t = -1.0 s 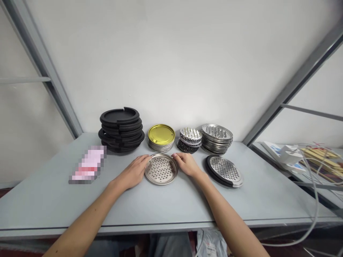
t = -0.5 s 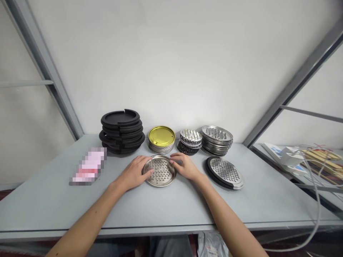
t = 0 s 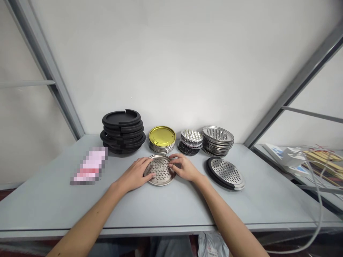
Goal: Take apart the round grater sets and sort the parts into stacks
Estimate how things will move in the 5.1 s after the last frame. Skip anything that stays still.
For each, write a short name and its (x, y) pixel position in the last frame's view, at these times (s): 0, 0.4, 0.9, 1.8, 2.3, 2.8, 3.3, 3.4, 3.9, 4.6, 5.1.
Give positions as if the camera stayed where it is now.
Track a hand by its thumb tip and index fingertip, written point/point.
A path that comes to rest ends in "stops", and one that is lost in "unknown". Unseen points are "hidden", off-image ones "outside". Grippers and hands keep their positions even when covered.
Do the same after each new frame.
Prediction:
perforated steel grater lid: (218, 133) (218, 133) (218, 133) (218, 133) (217, 132) (217, 134) (218, 124) (210, 124) (168, 155) (172, 151) (168, 157)
left hand: (154, 173)/(156, 160) (154, 173)/(155, 160) (154, 170)/(155, 160) (155, 175)/(157, 159) (155, 187)/(157, 161) (155, 188)/(156, 159) (154, 187)/(154, 155) (155, 187)/(155, 155) (156, 173)/(146, 145) (155, 168)/(150, 144) (157, 172)/(151, 146)
right hand: (170, 165)/(168, 167) (171, 165)/(168, 168) (171, 165)/(168, 166) (209, 136)/(207, 134) (215, 138)/(213, 139) (214, 136)/(211, 138) (217, 134)/(213, 134) (215, 136)/(213, 135) (186, 143)/(183, 144) (190, 142)/(181, 144) (183, 144)/(177, 142)

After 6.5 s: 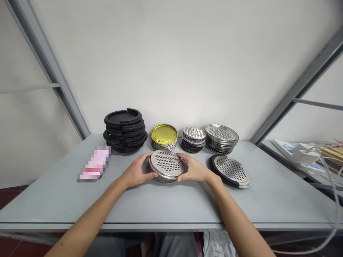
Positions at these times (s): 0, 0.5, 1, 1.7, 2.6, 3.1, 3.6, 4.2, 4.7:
steel dish with spiked insert: (166, 178) hidden hidden hidden hidden hidden hidden (157, 162) (159, 159)
perforated steel grater lid: (167, 163) (166, 167) (165, 166) (165, 167) (165, 168) (165, 168) (164, 167) (162, 157) (162, 149)
left hand: (158, 175)/(155, 153) (156, 182)/(156, 157) (155, 182)/(156, 158) (154, 183)/(155, 158) (155, 184)/(156, 158) (158, 181)/(157, 158) (162, 189)/(165, 166) (154, 165)/(157, 155) (151, 158)/(153, 155)
right hand: (177, 183)/(174, 156) (175, 185)/(172, 156) (174, 186)/(172, 156) (174, 186)/(171, 156) (176, 184)/(173, 158) (176, 186)/(173, 159) (172, 184)/(172, 159) (176, 162)/(173, 155) (175, 161)/(172, 158)

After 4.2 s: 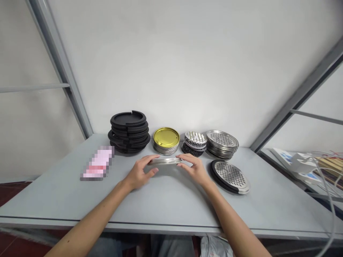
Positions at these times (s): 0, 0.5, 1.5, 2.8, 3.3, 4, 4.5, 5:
perforated steel grater lid: (165, 159) (166, 152) (168, 156) (167, 150) (171, 159) (168, 165) (168, 171) (174, 173)
left hand: (157, 166)/(160, 157) (155, 160)/(156, 157) (154, 162)/(156, 155) (156, 160)/(158, 155) (159, 168)/(163, 159) (162, 178)/(164, 160) (162, 187)/(165, 163) (163, 177)/(165, 160)
right hand: (178, 165)/(176, 158) (177, 164)/(174, 161) (176, 166)/(177, 149) (177, 164)/(175, 156) (180, 166)/(175, 159) (171, 181)/(167, 164) (169, 178)/(167, 166) (166, 179)/(168, 160)

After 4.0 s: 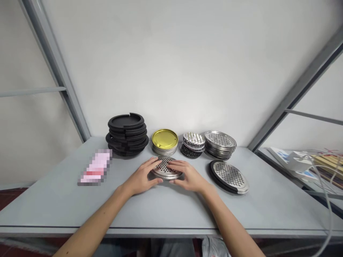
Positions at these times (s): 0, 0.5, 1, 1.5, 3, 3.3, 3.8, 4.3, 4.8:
perforated steel grater lid: (166, 168) (167, 173) (172, 175) (179, 171) (185, 170) stops
round black holder: (126, 121) (126, 121) (126, 121) (126, 121) (162, 133) (160, 165) (154, 172) (152, 178) (153, 177)
left hand: (161, 180)/(162, 162) (161, 189)/(163, 165) (162, 180)/(163, 162) (155, 165)/(158, 157) (149, 135)/(154, 133) (143, 160)/(150, 155) (137, 168)/(146, 162) (135, 170)/(148, 161) (148, 193)/(153, 170)
right hand: (170, 183)/(166, 166) (168, 180)/(166, 168) (165, 182)/(166, 162) (174, 172)/(173, 159) (175, 170)/(173, 160) (177, 170)/(174, 160) (181, 166)/(177, 161) (181, 167)/(177, 160) (180, 171)/(177, 163)

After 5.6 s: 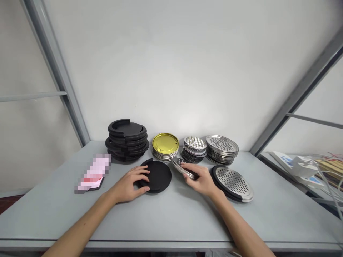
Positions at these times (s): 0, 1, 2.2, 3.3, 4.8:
perforated steel grater lid: (184, 168) (180, 178) (170, 177) (166, 177) (165, 178)
round black holder: (154, 176) (162, 180) stops
left hand: (148, 188)/(149, 183) (161, 185)/(165, 167) (156, 197)/(160, 168) (158, 200)/(161, 162) (154, 202)/(158, 166)
right hand: (185, 175)/(179, 167) (182, 169)/(179, 163) (181, 191)/(178, 164) (174, 195)/(174, 165) (176, 187)/(173, 168)

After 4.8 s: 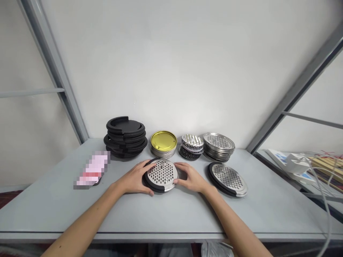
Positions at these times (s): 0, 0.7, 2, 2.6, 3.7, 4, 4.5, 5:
perforated steel grater lid: (162, 173) (163, 169) (168, 167) (166, 164) (220, 163) (226, 165) (229, 170) (228, 171)
round black holder: (160, 177) (161, 173) (166, 172) (164, 170) (224, 168) (230, 171) (232, 175) (232, 176)
left hand: (152, 197)/(156, 163) (155, 188)/(157, 165) (153, 172)/(158, 162) (151, 169)/(155, 163) (145, 164)/(149, 159) (145, 164)/(150, 162) (147, 165)/(151, 164) (147, 166)/(151, 166)
right hand: (173, 183)/(171, 165) (176, 173)/(173, 163) (180, 170)/(176, 162) (174, 191)/(174, 173) (243, 177)/(239, 169) (246, 180)/(244, 174) (254, 187)/(246, 178) (223, 190)/(221, 172)

